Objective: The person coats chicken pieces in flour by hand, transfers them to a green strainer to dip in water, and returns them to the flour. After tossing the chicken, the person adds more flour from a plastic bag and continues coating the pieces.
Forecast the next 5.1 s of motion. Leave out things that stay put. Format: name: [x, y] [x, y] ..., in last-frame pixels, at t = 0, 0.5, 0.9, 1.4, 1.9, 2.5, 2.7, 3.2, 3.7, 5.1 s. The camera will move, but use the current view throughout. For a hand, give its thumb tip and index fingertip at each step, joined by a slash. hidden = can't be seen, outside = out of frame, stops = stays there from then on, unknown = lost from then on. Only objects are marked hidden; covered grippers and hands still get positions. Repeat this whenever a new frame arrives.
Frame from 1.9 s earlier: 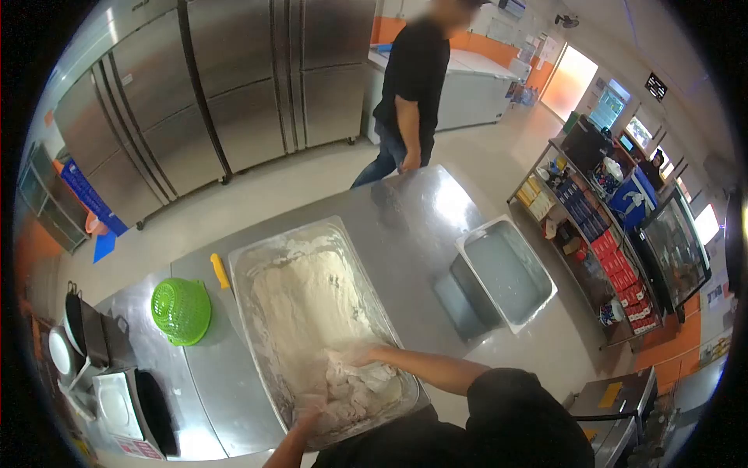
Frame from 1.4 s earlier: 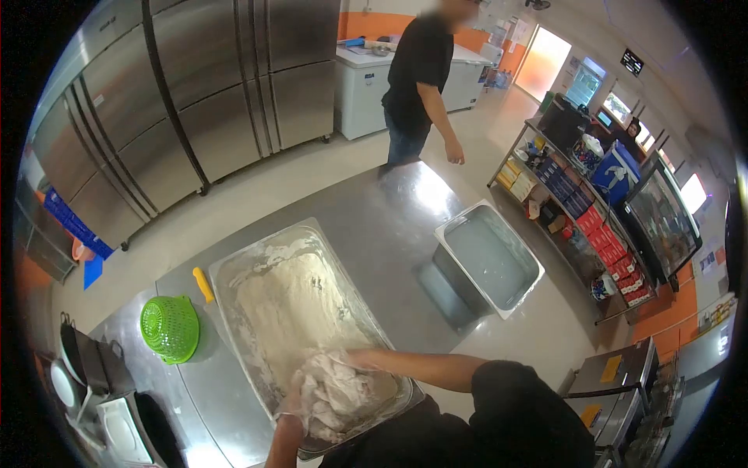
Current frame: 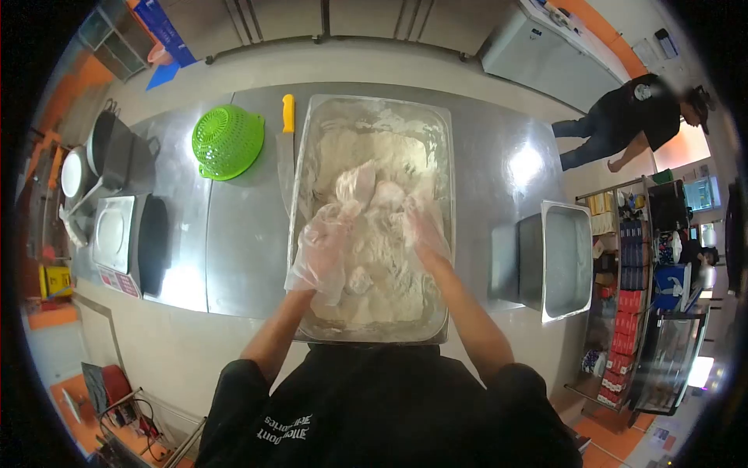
heap of floured chicken pieces: [372, 205] [373, 185] [364, 182] [375, 190] [373, 208] [375, 282] [378, 270] [372, 293] [370, 274] [381, 260]
left hand: [358, 227]/[352, 213] [375, 252]/[361, 237] [364, 248]/[361, 250] [350, 223]/[344, 225] [334, 193]/[332, 195] [321, 199]/[320, 200] [333, 246]/[326, 235] [343, 296]/[343, 262] [347, 314]/[338, 284] [337, 178]/[332, 165]
right hand: [407, 215]/[405, 204] [373, 208]/[381, 198] [369, 203]/[377, 195] [404, 191]/[405, 175] [366, 152]/[372, 147] [350, 238]/[348, 240] [386, 217]/[386, 218] [394, 269]/[393, 270] [388, 296]/[391, 295] [362, 202]/[347, 203]

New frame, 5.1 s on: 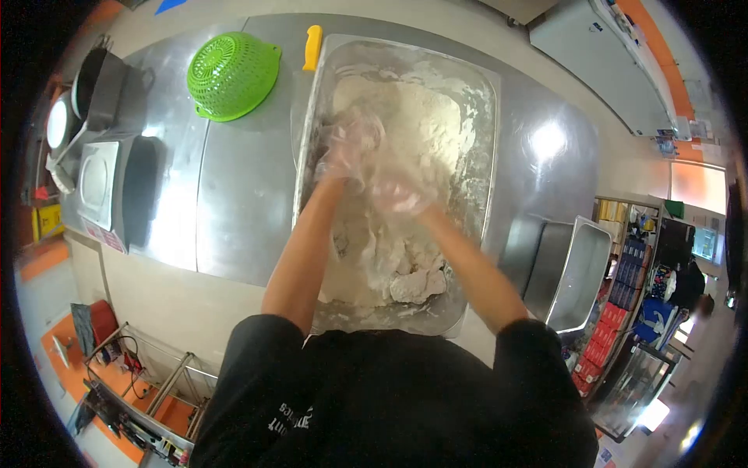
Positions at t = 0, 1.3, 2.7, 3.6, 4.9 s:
heap of floured chicken pieces: [397, 240] [390, 273] [391, 160] [373, 262] [373, 218]
left hand: [360, 132]/[356, 116] [371, 249]/[367, 256] [363, 189]/[375, 167] [345, 215]/[352, 185] [362, 276]/[355, 266]
right hand: [389, 174]/[371, 170] [400, 249]/[401, 245] [387, 206]/[386, 200] [388, 230]/[386, 226] [368, 265]/[367, 257]

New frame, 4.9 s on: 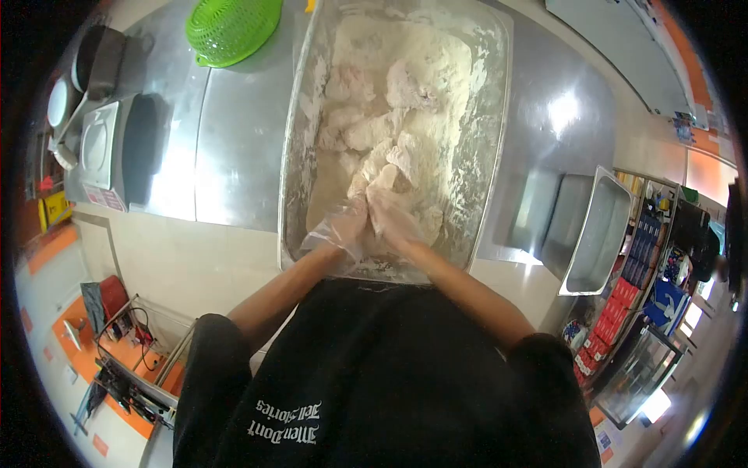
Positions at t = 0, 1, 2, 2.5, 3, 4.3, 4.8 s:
heap of floured chicken pieces: [379, 152] [382, 203] [390, 205] [393, 196] [392, 198] [395, 199] [410, 213]
left hand: [367, 214]/[359, 205] [351, 171]/[343, 161] [337, 215]/[347, 186] [341, 203]/[336, 185] [345, 205]/[327, 185] [408, 173]/[387, 139] [414, 154]/[405, 147]
right hand: [373, 200]/[373, 194] [360, 153]/[374, 156] [371, 113]/[376, 116] [349, 123]/[349, 120] [343, 169]/[351, 162] [410, 101]/[421, 93] [415, 89]/[436, 84]

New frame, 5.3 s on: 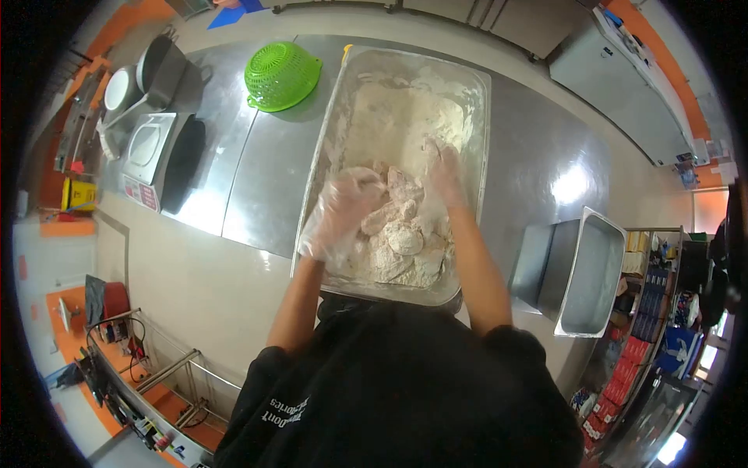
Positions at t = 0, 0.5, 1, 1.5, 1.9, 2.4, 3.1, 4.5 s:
green plastic strainer: [282, 76] [282, 76] [282, 76] [274, 83] [257, 72] [437, 156] [603, 271] [590, 270]
large steel tray of flour: [395, 173] [395, 173] [395, 173] [395, 173] [395, 173] [395, 173] [395, 173] [468, 202]
heap of floured chicken pieces: [400, 232] [385, 234] [381, 225] stops
left hand: [380, 188]/[380, 184] [360, 181]/[358, 171] [230, 123]/[245, 123] [231, 91]/[242, 101] [218, 83]/[217, 85] [346, 81]/[354, 65] [611, 246]/[614, 237] [414, 165]/[394, 149]
right hand: [420, 157]/[420, 149] [397, 190]/[400, 189] [276, 29]/[267, 41] [277, 37]/[287, 48] [270, 17]/[271, 26] [534, 110]/[513, 91] [638, 305]/[640, 296] [628, 307]/[628, 296]

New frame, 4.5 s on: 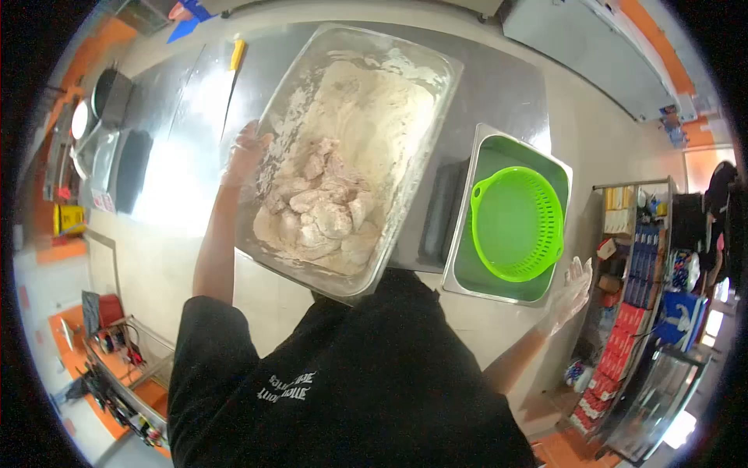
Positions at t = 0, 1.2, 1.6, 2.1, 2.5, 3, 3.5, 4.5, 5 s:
large steel tray of flour: [347, 161] [373, 166] stops
heap of floured chicken pieces: [321, 211] [354, 220] [372, 236] [372, 236] [372, 236] [372, 236] [357, 238] [372, 236] [372, 236]
floured chicken piece: hidden hidden [397, 155] [397, 161] [522, 231] [514, 221] stops
floured chicken piece: hidden hidden [342, 133] [368, 123] [496, 160] [531, 210] [534, 238] stops
floured chicken piece: hidden hidden hidden hidden hidden hidden hidden [315, 187] [395, 129]
left hand: [271, 135]/[256, 124] [334, 160]/[330, 157] [348, 135]/[335, 126] [368, 124]/[349, 105] [515, 185]/[505, 179] [458, 156]/[457, 141] [325, 216]/[323, 208] [326, 173]/[313, 168] [408, 134]/[396, 114]
right hand: [588, 276]/[588, 260] [377, 174]/[382, 177] [383, 147]/[396, 152] [404, 165]/[425, 170] [534, 247]/[539, 236] [532, 216]/[536, 213] [400, 210]/[404, 210] [435, 167]/[435, 167] [430, 161]/[435, 160]

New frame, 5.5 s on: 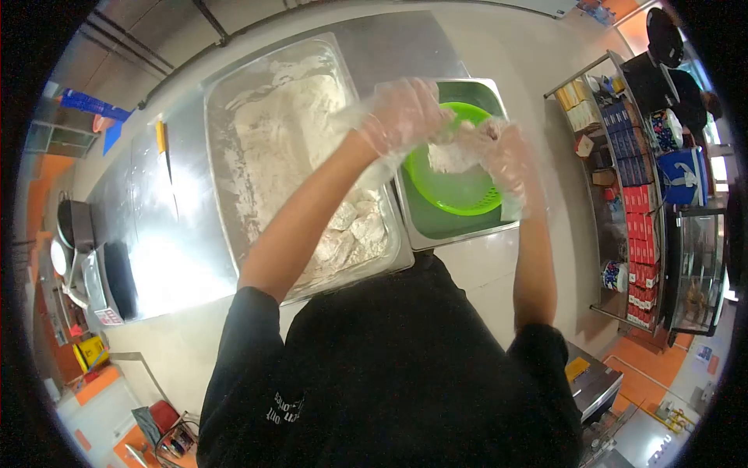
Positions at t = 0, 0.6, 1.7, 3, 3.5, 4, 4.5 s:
floured chicken piece: [453, 156] [429, 167] [429, 167] [429, 167] [429, 167] [429, 167] hidden
floured chicken piece: [430, 119] [482, 165] [473, 193] [473, 193] [473, 193] [473, 193] hidden
floured chicken piece: hidden hidden [285, 174] [438, 141] [461, 161] stops
left hand: [436, 115]/[427, 113] [306, 171]/[296, 156] [278, 187]/[270, 182] [240, 136]/[242, 142] [256, 133]/[258, 140] [253, 149]/[254, 152] [260, 145]/[258, 150]
right hand: [467, 139]/[484, 146] [481, 168]/[484, 157] [297, 147]/[294, 148] [465, 125]/[467, 117] [507, 132]/[512, 128] [512, 157]/[517, 155] [500, 134]/[511, 131]

